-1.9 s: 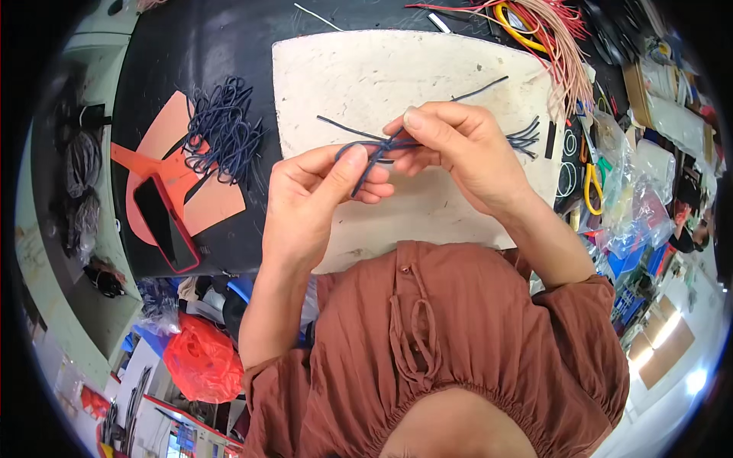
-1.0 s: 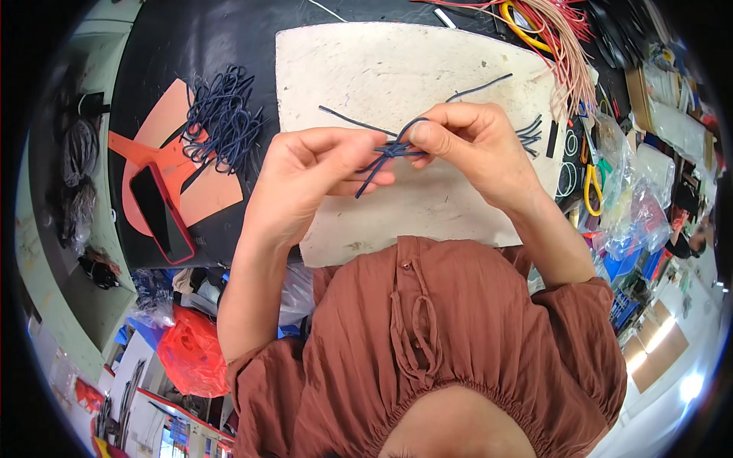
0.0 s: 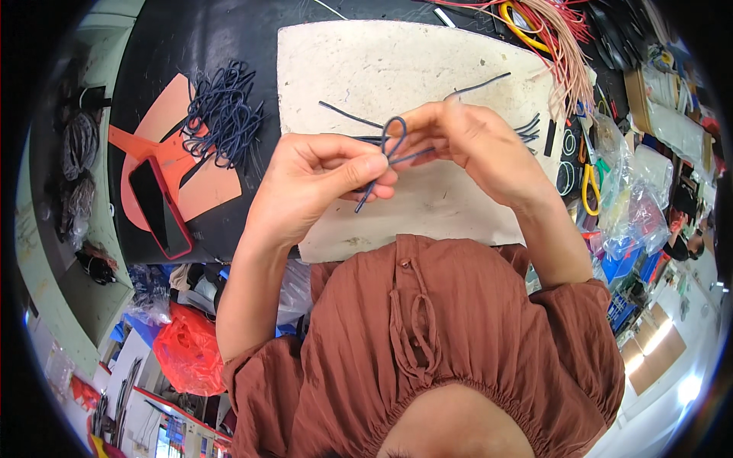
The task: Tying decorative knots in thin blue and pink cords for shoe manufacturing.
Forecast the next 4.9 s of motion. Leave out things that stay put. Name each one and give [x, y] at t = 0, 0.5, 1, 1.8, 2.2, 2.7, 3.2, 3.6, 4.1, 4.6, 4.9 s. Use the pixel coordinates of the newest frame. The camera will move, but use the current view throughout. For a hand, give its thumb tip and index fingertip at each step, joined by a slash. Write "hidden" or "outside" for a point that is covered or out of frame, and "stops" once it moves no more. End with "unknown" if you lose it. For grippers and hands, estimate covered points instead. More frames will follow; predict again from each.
navy blue cord: [387, 158] [359, 141] [383, 155] hidden hidden hidden hidden hidden hidden hidden hidden
navy blue cord: [376, 126] [376, 126] [376, 126] [386, 129] [376, 98] [394, 123] [398, 119] [411, 150] [374, 93] [395, 131] [394, 137]
left hand: [381, 160]/[385, 160] [351, 148]/[356, 145] [375, 154]/[382, 166] [338, 131]/[340, 110] [354, 111]/[360, 102] [379, 133]/[384, 112] [378, 128]/[378, 103] [399, 164]/[399, 150] [343, 106]/[357, 94] [389, 139]/[397, 134] [385, 143]/[381, 130]
right hand: [426, 117]/[403, 143] [435, 106]/[420, 99] [400, 148]/[397, 144] [403, 132]/[410, 130] [413, 116]/[403, 104] [409, 126]/[402, 119] [410, 116]/[410, 115] [402, 114]/[397, 77] [404, 92]/[397, 89] [396, 130]/[391, 118] [408, 122]/[395, 123]

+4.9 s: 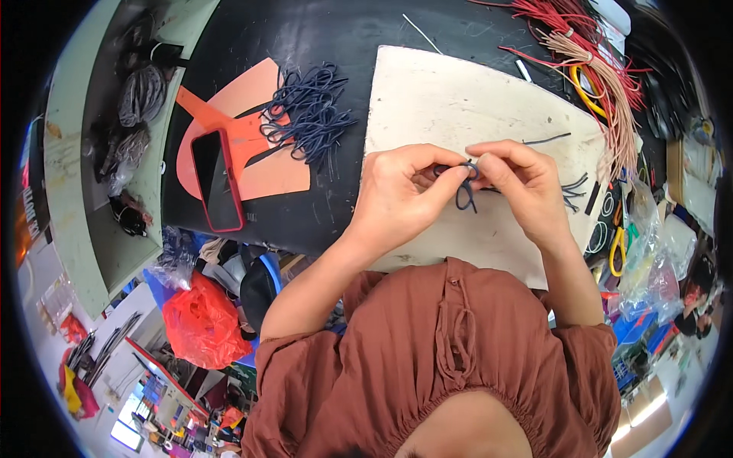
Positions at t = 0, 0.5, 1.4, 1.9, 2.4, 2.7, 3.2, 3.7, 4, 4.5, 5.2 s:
navy blue cord: [468, 174] [467, 165] [466, 171] [462, 165] [460, 171] [446, 160] [456, 169] [454, 170] [450, 164] [450, 162] [461, 164]
left hand: [456, 176]/[453, 163] [455, 174]/[437, 156] [450, 165]/[455, 161] [450, 166]/[449, 151] [446, 172]/[452, 164] [430, 160]/[435, 149] [447, 166]/[449, 159] [447, 171]/[446, 162] [441, 164]/[443, 154] [434, 154]/[439, 151] [432, 146]/[441, 142]
right hand: [480, 163]/[468, 160] [484, 173]/[477, 163] [483, 160]/[476, 142] [475, 176]/[469, 164] [474, 182]/[476, 175] [469, 182]/[473, 171] [473, 164]/[468, 163] [478, 157]/[474, 155] [464, 166]/[464, 162] [464, 174]/[469, 173] [478, 155]/[468, 153]

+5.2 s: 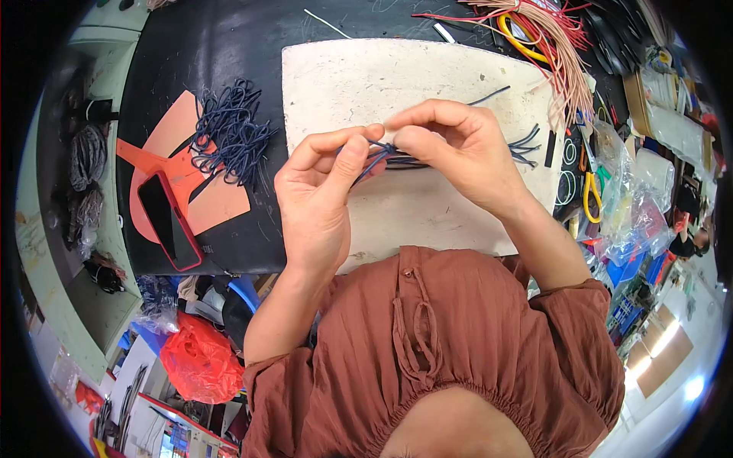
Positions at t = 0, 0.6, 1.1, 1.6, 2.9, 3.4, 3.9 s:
navy blue cord: [387, 149] [395, 166] [404, 186] [407, 193] [390, 158] [402, 172] [407, 164]
left hand: [349, 138]/[361, 131] [381, 168]/[389, 161] [395, 180]/[399, 186] [399, 191]/[402, 198] [365, 160]/[373, 148] [395, 172]/[401, 181] [402, 171]/[404, 175]
right hand: [400, 136]/[393, 135] [408, 152]/[399, 154] [401, 168]/[403, 176] [402, 172]/[409, 187] [418, 162]/[407, 157] [426, 172]/[428, 172] [435, 147]/[426, 158]

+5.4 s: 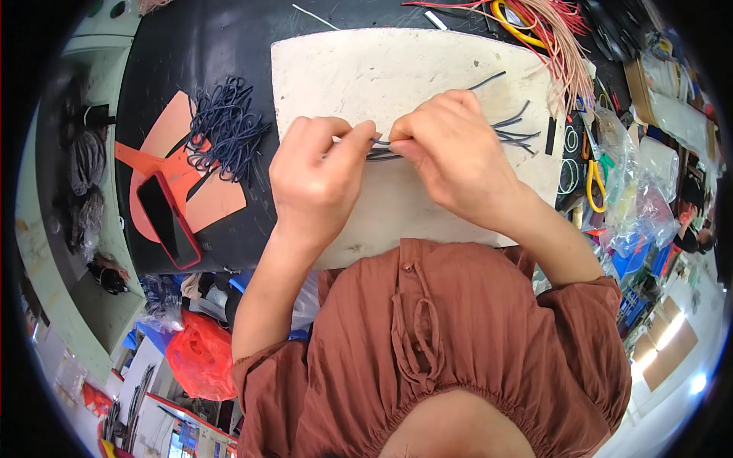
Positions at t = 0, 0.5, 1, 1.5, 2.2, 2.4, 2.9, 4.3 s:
navy blue cord: [383, 143] [377, 112] [382, 127] [392, 128] [368, 107] [377, 122] [391, 156] [382, 152]
left hand: [363, 148]/[361, 126] [372, 117]/[369, 98] [352, 128]/[349, 110] [382, 145]/[381, 126] [343, 128]/[353, 116] [362, 129]/[370, 120] [383, 163]/[384, 155] [368, 153]/[373, 143]
right hand: [411, 141]/[412, 134] [401, 134]/[396, 126] [415, 137]/[419, 135] [413, 124]/[419, 111] [406, 116]/[402, 102] [398, 154]/[398, 137] [399, 139]/[397, 139] [397, 134]/[387, 117]

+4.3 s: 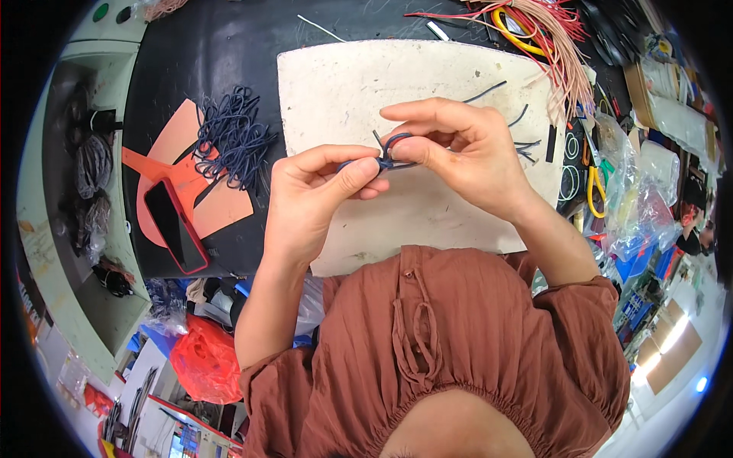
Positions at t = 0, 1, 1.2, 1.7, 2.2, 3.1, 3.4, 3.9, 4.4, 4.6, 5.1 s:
navy blue cord: [385, 163] [386, 162] [380, 161] [375, 157] [371, 157] [398, 182] [403, 190] [395, 163] [390, 167] [395, 170] [391, 162]
left hand: [372, 164]/[376, 153] [374, 162]/[378, 147] [369, 161]/[373, 147] [358, 153]/[365, 141] [334, 140]/[355, 144] [388, 176]/[391, 184] [392, 187]/[395, 191] [384, 181]/[394, 162] [376, 187]/[386, 167] [369, 173]/[384, 166] [362, 168]/[375, 157]
right hand: [399, 146]/[390, 128] [400, 151]/[395, 143] [404, 148]/[402, 143] [395, 168]/[396, 166] [397, 168]/[401, 167] [397, 164]/[395, 174] [401, 155]/[399, 184] [396, 163]/[393, 160] [393, 164]/[389, 163] [404, 148]/[391, 155] [416, 140]/[407, 146]

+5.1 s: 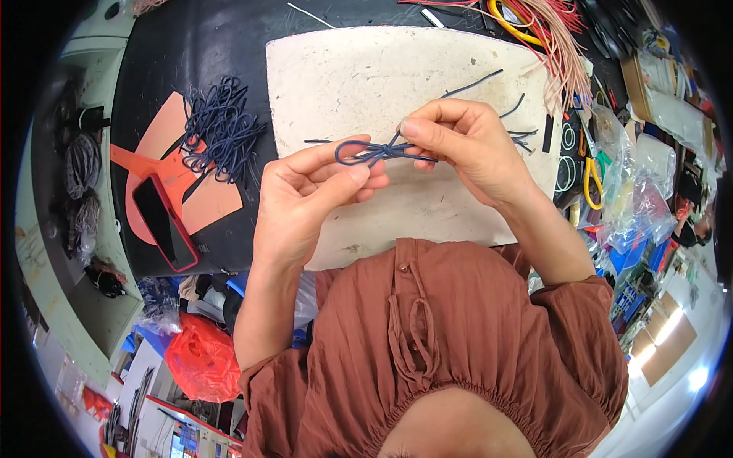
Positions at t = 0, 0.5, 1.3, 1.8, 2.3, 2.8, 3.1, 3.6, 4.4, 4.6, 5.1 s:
navy blue cord: [384, 151] [395, 182] hidden hidden hidden hidden hidden hidden hidden hidden hidden
navy blue cord: hidden hidden [391, 141] [375, 119] [393, 138] [393, 134] [386, 142] [404, 185] [393, 155] [392, 154] [386, 141]
left hand: [354, 157]/[367, 146] [388, 182]/[393, 187] [340, 152]/[341, 126] [348, 119]/[361, 111] [376, 148]/[380, 129] [373, 146]/[371, 126] [377, 154]/[377, 138] [403, 188]/[403, 184] [388, 161]/[392, 154] [381, 155]/[381, 149] [371, 157]/[353, 146]
right hand: [411, 128]/[401, 135] [395, 168]/[379, 157] [420, 143]/[423, 139] [391, 133]/[381, 115] [401, 137]/[398, 144] [412, 139]/[410, 133] [405, 153]/[415, 144] [412, 112]/[402, 103] [398, 143]/[398, 140] [403, 139]/[394, 138] [405, 146]/[396, 140]

